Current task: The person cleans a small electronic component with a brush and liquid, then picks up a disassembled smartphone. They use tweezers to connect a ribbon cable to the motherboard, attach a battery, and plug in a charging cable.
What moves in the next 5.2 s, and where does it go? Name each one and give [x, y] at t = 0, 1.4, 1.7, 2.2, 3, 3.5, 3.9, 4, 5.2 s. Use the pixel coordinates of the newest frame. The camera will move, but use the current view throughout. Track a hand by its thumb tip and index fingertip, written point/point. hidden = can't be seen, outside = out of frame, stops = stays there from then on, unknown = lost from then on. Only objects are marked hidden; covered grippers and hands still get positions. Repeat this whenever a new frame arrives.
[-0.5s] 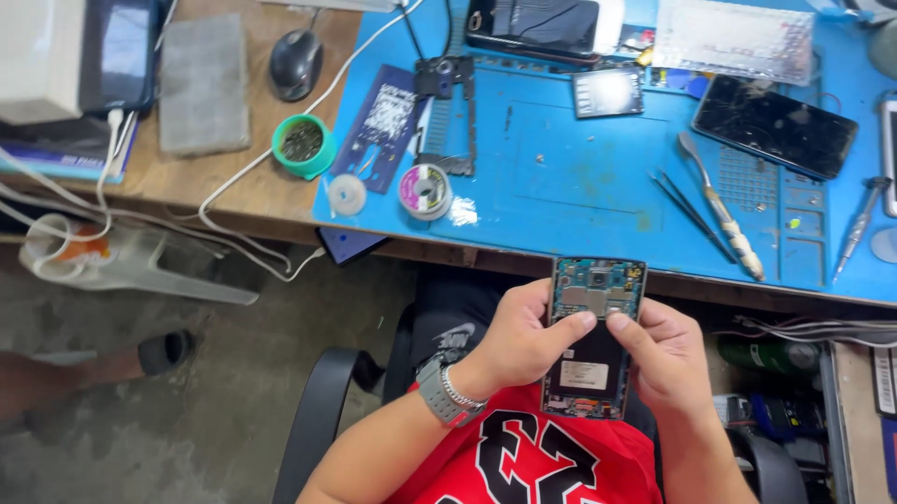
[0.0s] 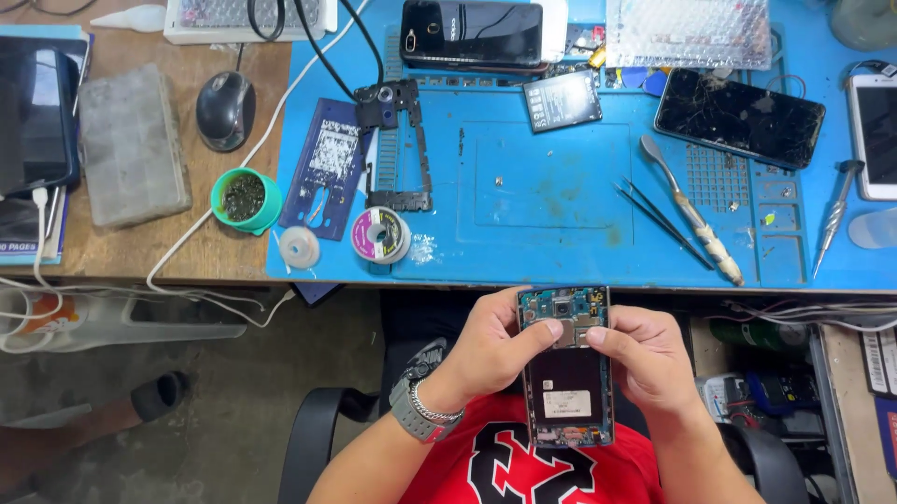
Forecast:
disassembled smartphone: [566, 367] [521, 289] [533, 296] [534, 282] [557, 296] [558, 299] [554, 295] stops
black LG battery: [562, 101] [733, 177] [789, 235] [732, 253] [562, 351] [564, 348] [550, 319] [551, 314] [545, 311]
left hand: [556, 324]/[562, 319] [502, 274]/[506, 239] [513, 283]/[521, 246] [515, 270]/[524, 232] [523, 291]/[547, 259] [522, 290]/[551, 263] [527, 298]/[546, 257] [533, 301]/[544, 252] [524, 291]/[543, 250]
right hand: [590, 330]/[591, 347] [813, 184]/[660, 183] [838, 251]/[733, 238] [827, 309]/[703, 204] [549, 421]/[568, 311] [551, 398]/[568, 310] [540, 381]/[558, 292] [539, 374]/[556, 289] [555, 362]/[553, 385]

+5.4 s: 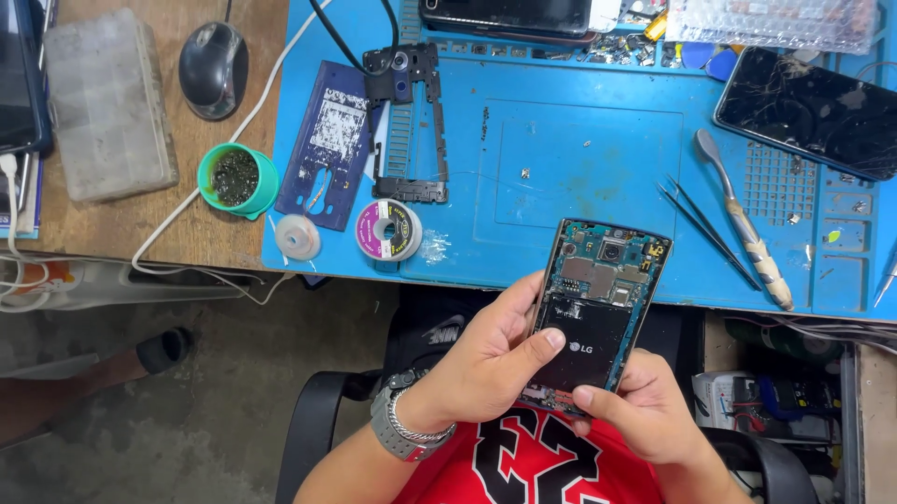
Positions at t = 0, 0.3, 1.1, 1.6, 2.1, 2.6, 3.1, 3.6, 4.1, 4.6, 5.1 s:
disassembled smartphone: [591, 316] [595, 292] [545, 243] [541, 196] [551, 195] [555, 194] [558, 198] [556, 197] [555, 198] [557, 198] [548, 200]
black LG battery: [580, 346] [593, 316] [549, 263] [547, 215] [556, 214] [560, 213] [563, 217] [562, 216] [559, 217] [562, 219] [552, 220]
bunch of white charging cables: [833, 332] [833, 332] [833, 332] outside outside outside outside outside outside outside outside
left hand: [561, 331]/[586, 269] [588, 370]/[586, 339] [592, 318]/[577, 245] [584, 266]/[564, 184] [592, 266]/[567, 181] [591, 266]/[562, 175] [594, 268]/[571, 181] [594, 269]/[567, 181] [591, 270]/[566, 182] [593, 270]/[574, 191] [586, 268]/[556, 179]
right hand: [575, 389]/[572, 408] [604, 365]/[613, 381] [633, 352]/[618, 345] [759, 325]/[771, 318] [771, 319]/[755, 322] [737, 357]/[733, 334] [763, 383]/[761, 356] [774, 388]/[773, 365] [742, 369]/[739, 344] [756, 358]/[723, 338] [748, 386]/[720, 387]

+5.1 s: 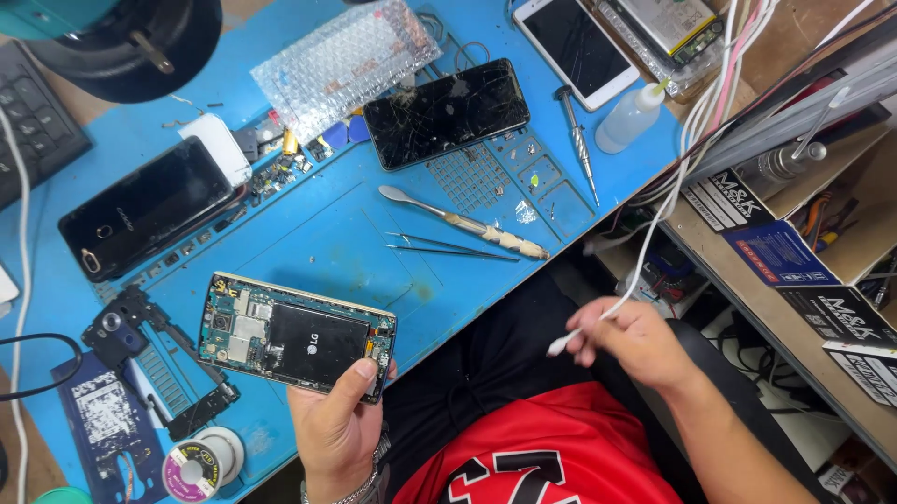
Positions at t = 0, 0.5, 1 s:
disassembled smartphone: [297, 336] [375, 318] [432, 318]
black LG battery: [315, 346] [375, 318] [430, 319]
bunch of white charging cables: [667, 207] [658, 367] [702, 305]
left hand: [368, 361]/[300, 307] [428, 346]/[417, 301] [488, 339]/[476, 291]
right hand: [582, 320]/[572, 331] [525, 421]/[533, 409] [541, 355]/[542, 336]

